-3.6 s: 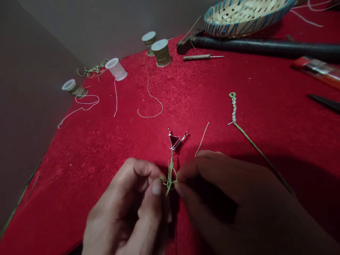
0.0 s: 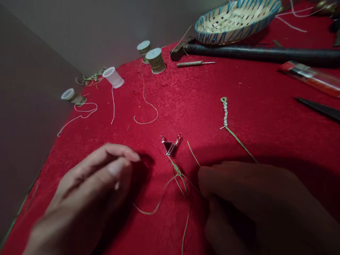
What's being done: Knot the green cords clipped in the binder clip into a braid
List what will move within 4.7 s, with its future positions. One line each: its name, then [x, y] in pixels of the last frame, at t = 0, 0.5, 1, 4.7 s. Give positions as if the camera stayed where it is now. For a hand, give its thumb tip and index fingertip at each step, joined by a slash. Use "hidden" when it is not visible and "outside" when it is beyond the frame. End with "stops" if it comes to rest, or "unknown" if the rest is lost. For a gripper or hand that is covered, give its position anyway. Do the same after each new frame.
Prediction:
right hand: [224, 191]/[213, 219] [205, 184]/[190, 189] [207, 170]/[188, 186] [196, 164]/[193, 182]

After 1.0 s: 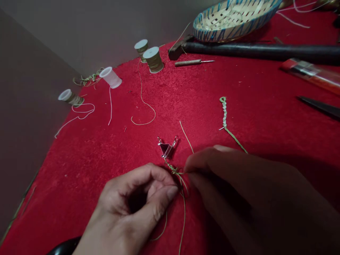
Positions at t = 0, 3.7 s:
green cords being braided: [175, 172] [170, 179]
left hand: [179, 183]/[174, 195] [179, 191]/[169, 207]
right hand: [204, 174]/[186, 190] [193, 167]/[191, 186]

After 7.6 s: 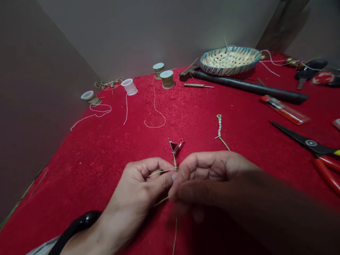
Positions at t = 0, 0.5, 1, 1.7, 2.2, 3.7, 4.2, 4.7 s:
right hand: [171, 195]/[178, 196] [182, 174]/[183, 177] [183, 167]/[179, 173] [188, 168]/[185, 180] [182, 176]/[181, 182] [178, 170]/[176, 170] [182, 174]/[176, 185] [182, 170]/[182, 190]

